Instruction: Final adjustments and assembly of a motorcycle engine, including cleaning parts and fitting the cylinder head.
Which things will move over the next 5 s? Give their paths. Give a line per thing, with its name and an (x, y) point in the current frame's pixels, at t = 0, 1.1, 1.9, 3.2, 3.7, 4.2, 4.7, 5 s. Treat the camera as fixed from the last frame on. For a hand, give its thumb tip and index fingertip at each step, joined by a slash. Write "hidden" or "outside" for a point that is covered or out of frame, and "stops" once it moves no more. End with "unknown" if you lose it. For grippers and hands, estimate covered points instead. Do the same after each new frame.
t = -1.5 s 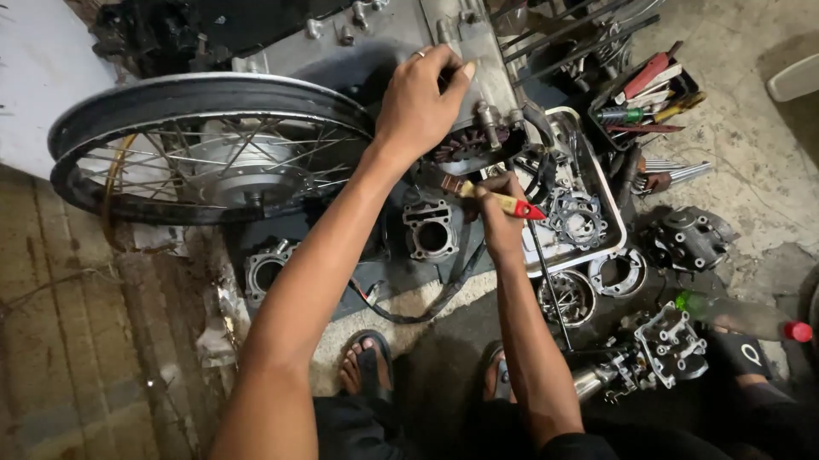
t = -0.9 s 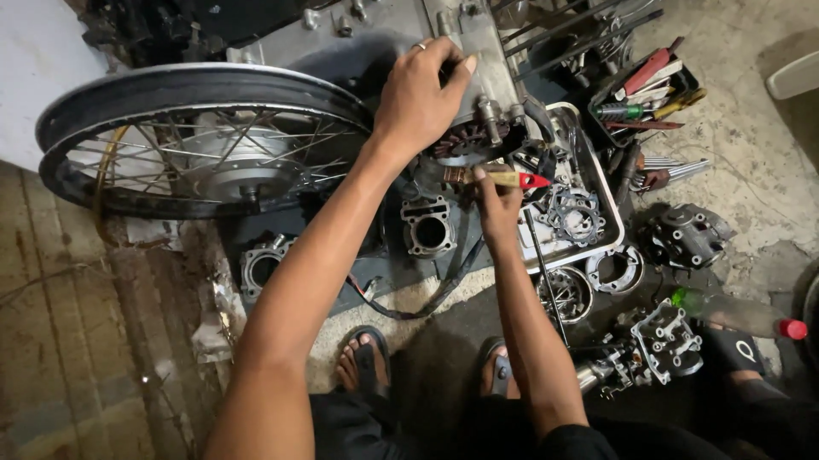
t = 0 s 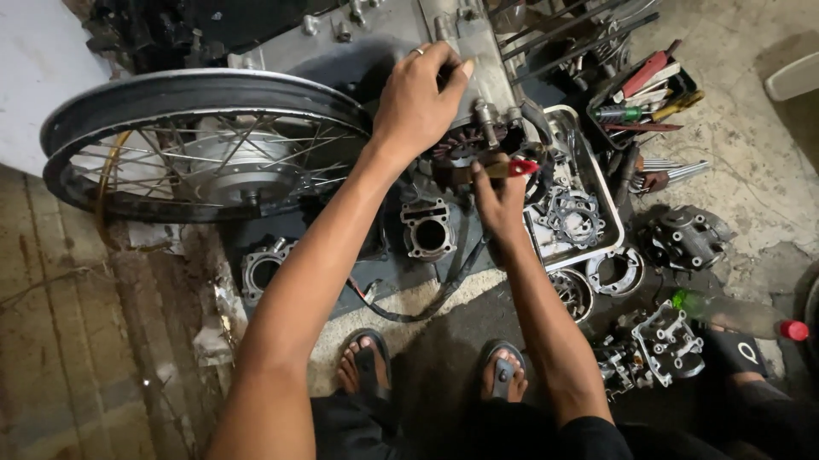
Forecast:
wooden paintbrush with red handle tip: (486, 171) (487, 169) (482, 191) (521, 160) (642, 72) (631, 60) (600, 83) (591, 92)
right hand: (475, 164)/(473, 174) (475, 162)/(471, 167) (464, 185)/(466, 187) (504, 148)/(504, 148) (627, 59)/(625, 64) (617, 53)/(614, 67) (586, 76)/(588, 91) (580, 85)/(575, 96)

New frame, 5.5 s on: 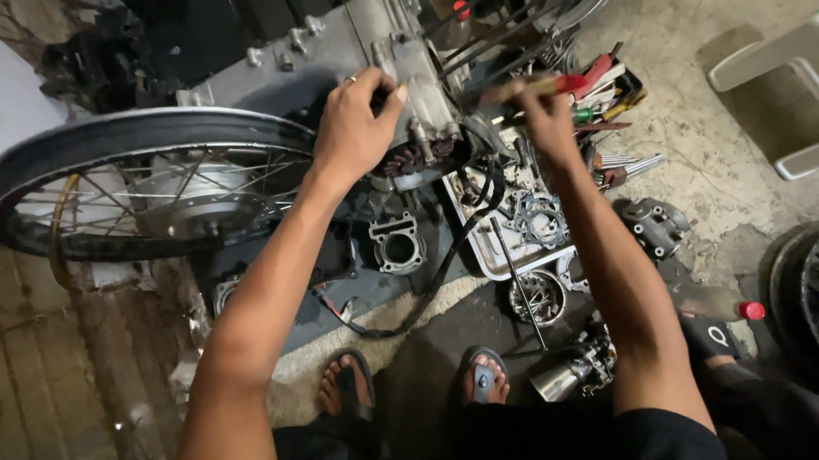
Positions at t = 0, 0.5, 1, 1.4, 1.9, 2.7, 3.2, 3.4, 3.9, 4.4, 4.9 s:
wooden paintbrush with red handle tip: (525, 89) (526, 86) (522, 85) (521, 92) (512, 93) (518, 90) (506, 97) (578, 57) (502, 47) (464, 82) outside
left hand: (403, 89)/(390, 104) (401, 86)/(391, 98) (407, 57)/(399, 74) (419, 83)/(407, 80) stops
right hand: (515, 83)/(515, 83) (516, 82)/(513, 94) (508, 84)/(507, 99) (510, 90)/(507, 99) (501, 94)/(498, 102) (521, 97)/(518, 106) (519, 107)/(502, 114) (576, 54)/(569, 55) (489, 40)/(498, 64) (463, 55)/(469, 96) outside

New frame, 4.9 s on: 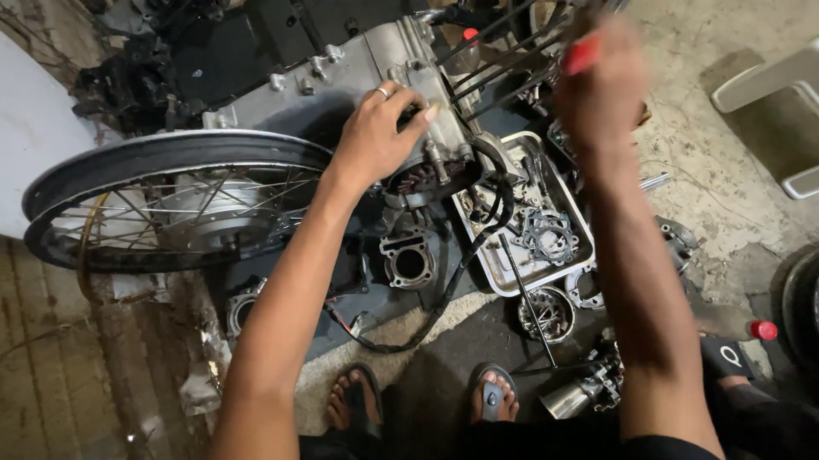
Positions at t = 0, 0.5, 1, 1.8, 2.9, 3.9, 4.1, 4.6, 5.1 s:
wooden paintbrush with red handle tip: (586, 32) (610, 39) (514, 33) (489, 41) (543, 22) (706, 30) (588, 72) (552, 91) (574, 77)
right hand: (587, 22)/(578, 22) (594, 29)/(598, 21) (514, 49)/(496, 24) (477, 44)/(472, 51) (530, 26)/(529, 32) (719, 20)/(713, 19) (578, 58)/(573, 66) (540, 89)/(528, 99) (564, 63)/(560, 68)

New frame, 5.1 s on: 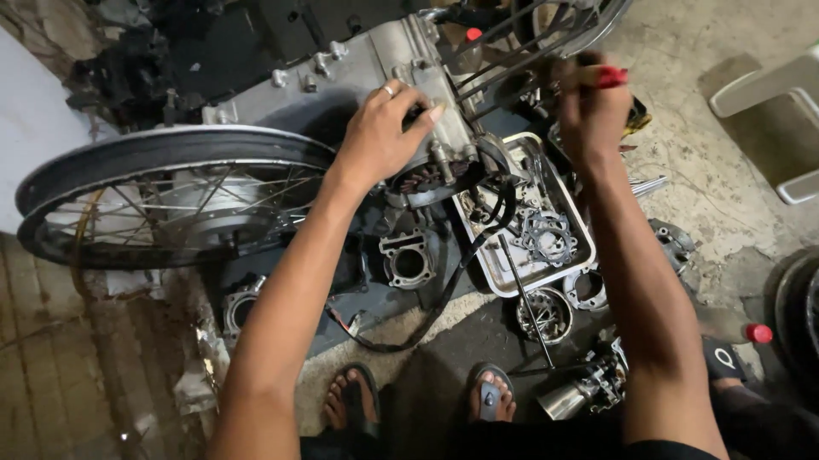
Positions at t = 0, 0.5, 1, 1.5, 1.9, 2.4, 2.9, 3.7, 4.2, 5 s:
wooden paintbrush with red handle tip: (578, 78) (574, 101) (542, 105) (521, 106) (531, 103) (536, 127) (558, 127) (572, 145) (559, 148) (575, 142)
right hand: (569, 64)/(564, 69) (561, 95)/(559, 102) (539, 96)/(537, 98) (519, 101)/(517, 105) (526, 98)/(522, 100) (533, 120)/(531, 127) (559, 119)/(552, 127) (560, 146)/(554, 163) (547, 146)/(541, 158) (563, 139)/(547, 153)

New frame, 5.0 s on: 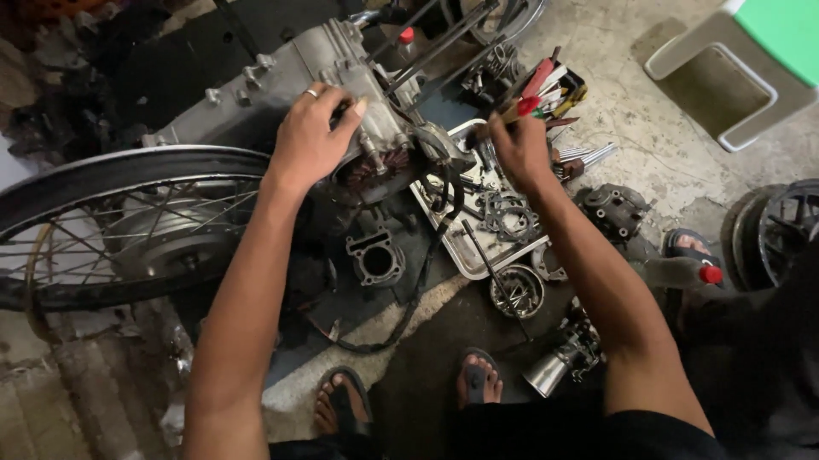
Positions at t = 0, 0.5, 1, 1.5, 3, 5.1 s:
wooden paintbrush with red handle tip: (502, 119) (476, 121) (490, 119) (482, 117) (490, 115) (496, 135)
right hand: (491, 118)/(479, 133) (466, 116)/(463, 124) (478, 117)/(478, 128) (473, 110)/(471, 121) (485, 107)/(482, 118) (486, 130)/(488, 132)

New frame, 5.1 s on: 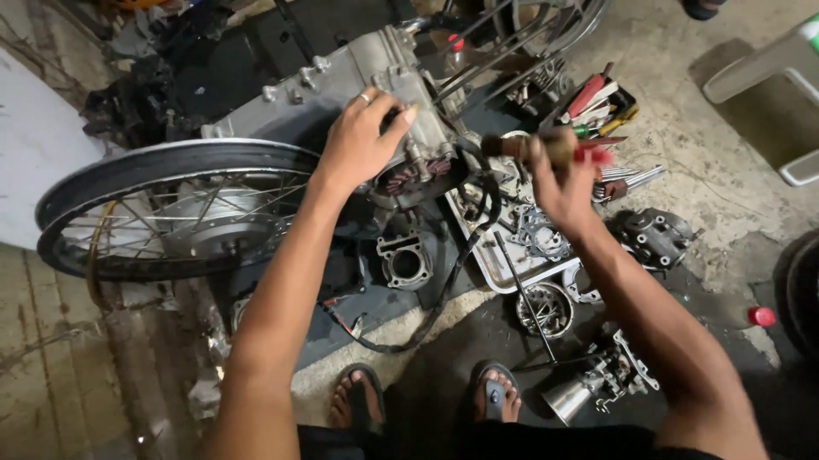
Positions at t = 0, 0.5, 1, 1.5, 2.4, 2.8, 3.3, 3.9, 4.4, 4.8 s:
wooden paintbrush with red handle tip: (544, 149) (482, 199) (473, 216) (436, 227) (406, 245) (424, 232) (418, 242) (467, 230) (442, 236) (420, 251)
right hand: (534, 143)/(536, 146) (481, 207)/(476, 200) (464, 221)/(465, 209) (432, 247)/(429, 241) (404, 239)/(410, 235) (417, 238)/(423, 229) (410, 243)/(415, 235) (456, 224)/(462, 217) (435, 235)/(444, 227) (417, 246)/(425, 239)

